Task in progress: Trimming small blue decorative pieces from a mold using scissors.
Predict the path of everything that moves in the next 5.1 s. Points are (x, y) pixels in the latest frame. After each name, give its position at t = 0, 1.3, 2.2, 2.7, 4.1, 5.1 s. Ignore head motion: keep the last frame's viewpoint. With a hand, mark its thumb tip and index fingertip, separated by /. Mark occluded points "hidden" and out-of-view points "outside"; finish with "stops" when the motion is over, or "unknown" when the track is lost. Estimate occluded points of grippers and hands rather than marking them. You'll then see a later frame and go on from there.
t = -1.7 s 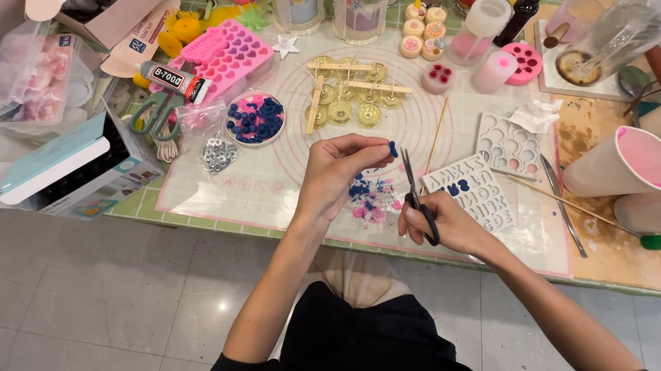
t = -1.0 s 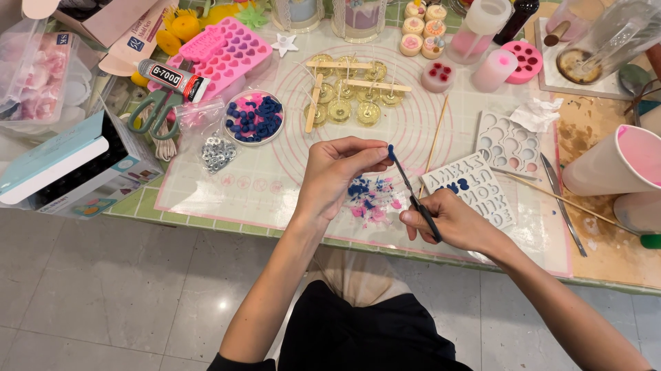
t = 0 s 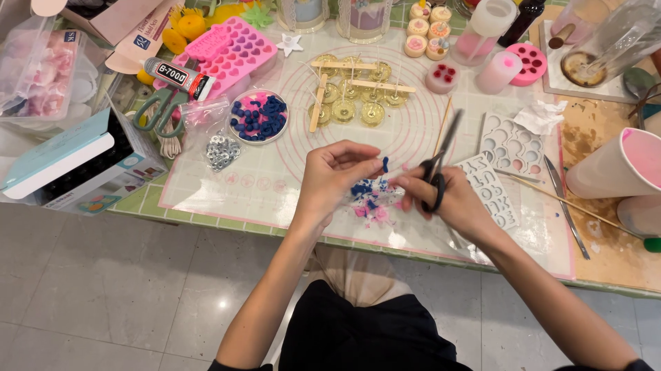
black-handled scissors: (436, 165) (508, 181) (508, 200) (513, 213) (441, 171) (418, 195)
small blue letter piece: (466, 189) (466, 189) (466, 189) (475, 194) (379, 155) (386, 149)
left hand: (375, 162)/(378, 153) (260, 122)/(259, 115) (462, 179)/(453, 169) (470, 173)/(465, 169) (371, 156)/(378, 149) (381, 156)/(383, 141)
right hand: (403, 180)/(395, 187) (476, 191)/(469, 184) (473, 204)/(473, 184) (478, 206)/(480, 185) (437, 191)/(432, 188) (411, 212)/(414, 220)

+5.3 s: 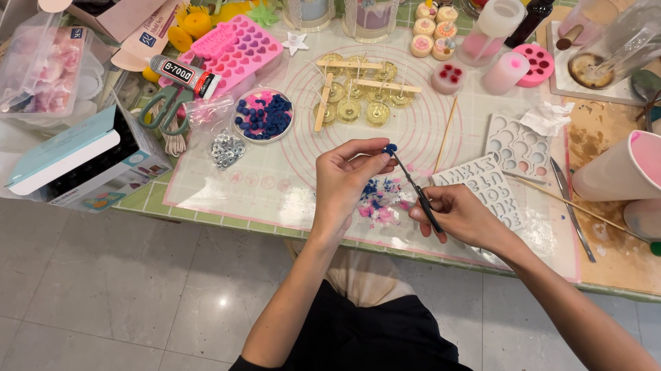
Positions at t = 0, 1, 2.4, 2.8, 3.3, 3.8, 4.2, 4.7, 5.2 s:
black-handled scissors: (420, 195) (425, 177) (413, 205) (413, 203) (413, 202) (412, 202) (410, 199) (410, 195) (422, 146)
small blue letter piece: (390, 149) (385, 152) (379, 160) (382, 162) (383, 163) (380, 162) (375, 162) (364, 159) (381, 168)
left hand: (384, 156)/(386, 141) (379, 158)/(380, 146) (373, 164)/(368, 146) (376, 165)/(371, 150) (376, 165)/(369, 151) (372, 165)/(367, 152) (368, 165)/(362, 152) (353, 163)/(349, 149) (377, 172)/(365, 154)
right hand: (412, 211)/(415, 221) (412, 196)/(404, 205) (405, 231)/(420, 237) (404, 227)/(424, 237) (404, 227)/(424, 236) (400, 226)/(432, 236) (401, 220)/(435, 229) (400, 215)/(435, 228) (394, 169)/(384, 172)

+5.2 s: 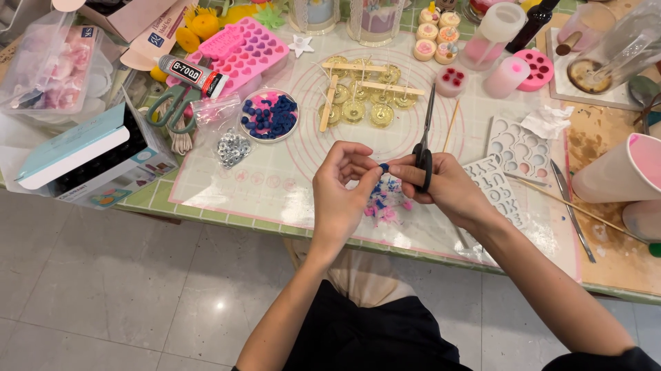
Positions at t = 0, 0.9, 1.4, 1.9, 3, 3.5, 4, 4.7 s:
black-handled scissors: (424, 146) (426, 149) (423, 152) (421, 148) (400, 156) (425, 192) (413, 200) (411, 198)
small blue letter piece: (383, 168) (386, 173) (388, 175) (389, 176) (389, 174) (369, 158) (379, 154) (381, 154)
left hand: (381, 171)/(369, 153) (382, 176)/(374, 158) (382, 176)/(376, 158) (385, 173)/(378, 158) (385, 175)/(380, 162) (359, 156)/(349, 140) (370, 152)/(356, 133) (373, 153)/(361, 139)
right hand: (397, 168)/(387, 172) (395, 170)/(390, 174) (396, 179)/(389, 175) (400, 176)/(393, 174) (398, 180)/(393, 178) (417, 211)/(419, 220) (407, 222)/(433, 232) (402, 217)/(429, 230)

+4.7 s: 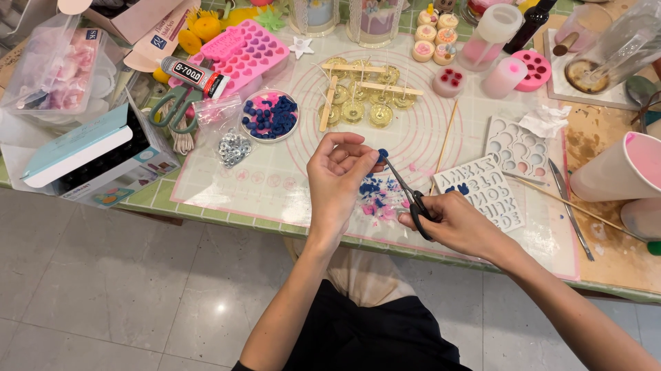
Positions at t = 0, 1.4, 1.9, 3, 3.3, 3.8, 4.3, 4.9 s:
black-handled scissors: (412, 199) (407, 198) (411, 194) (477, 172) (511, 168) (482, 186) (484, 204) (508, 208)
white alphabet silicone mold: (479, 197) (479, 197) (479, 197) (479, 197) (479, 197) (475, 210) (480, 204) (480, 201)
small blue letter piece: (463, 189) (463, 189) (463, 189) (463, 189) (463, 189) (463, 189) (481, 194) (494, 191)
left hand: (374, 153)/(362, 140) (367, 154)/(359, 143) (366, 159)/(362, 146) (253, 123)/(250, 106) (264, 125)/(264, 112) (436, 192)/(447, 177) (461, 184)/(467, 162) (448, 170)/(449, 160)
right hand: (403, 218)/(430, 230) (399, 220)/(431, 233) (406, 210)/(409, 226) (475, 196)/(466, 192) (508, 188)/(498, 183) (476, 206)/(468, 196) (467, 212)/(473, 192) (482, 206)/(483, 194)

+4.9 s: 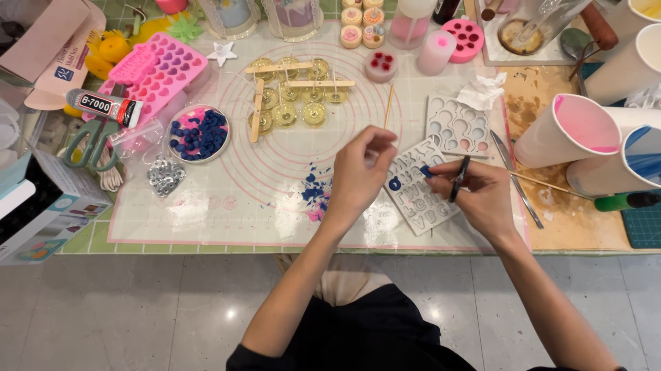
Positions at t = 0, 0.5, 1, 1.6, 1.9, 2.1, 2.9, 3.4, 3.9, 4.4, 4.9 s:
black-handled scissors: (459, 179) (395, 165) (402, 151) (359, 194) (366, 192) (367, 191) (371, 196) (386, 171) (481, 161) (428, 225) (451, 201)
small blue letter piece: (427, 171) (359, 158) (299, 156) (287, 155) (294, 156) (297, 157) (303, 161) (322, 180) (424, 173) (402, 246) (406, 231)
left hand: (393, 150)/(392, 139) (365, 165)/(365, 146) (308, 155)/(310, 143) (308, 155)/(303, 137) (312, 158)/(312, 143) (314, 158)/(315, 144) (318, 162)/(319, 149) (335, 180)/(334, 161) (322, 158)/(323, 152) (417, 133)/(422, 133) (309, 157)/(308, 151)
right hand: (434, 181)/(433, 169) (378, 176)/(378, 171) (403, 172)/(404, 159) (360, 213)/(372, 224) (363, 212)/(381, 226) (364, 213)/(389, 227) (367, 215)/(394, 229) (366, 193)/(356, 185) (442, 174)/(436, 167) (405, 247)/(397, 239) (414, 224)/(406, 220)

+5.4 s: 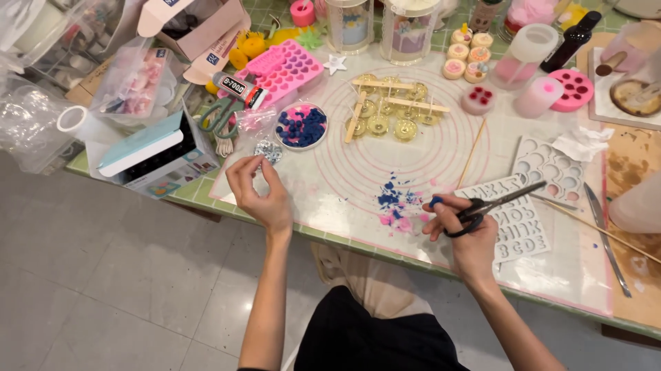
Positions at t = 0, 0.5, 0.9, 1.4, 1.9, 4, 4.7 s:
black-handled scissors: (483, 208) (501, 187) (560, 112) (548, 120) stops
small blue letter piece: (436, 202) (446, 184) (507, 114) (496, 122) stops
left hand: (265, 160)/(260, 156) (352, 96)/(349, 92) (446, 55)/(452, 46) (431, 75)/(434, 67) (434, 67)/(436, 68) (434, 76)/(434, 72) (438, 76)/(434, 71)
right hand: (442, 207)/(438, 197) (455, 192)/(451, 182) (515, 117)/(507, 112) (504, 126)/(495, 123) stops

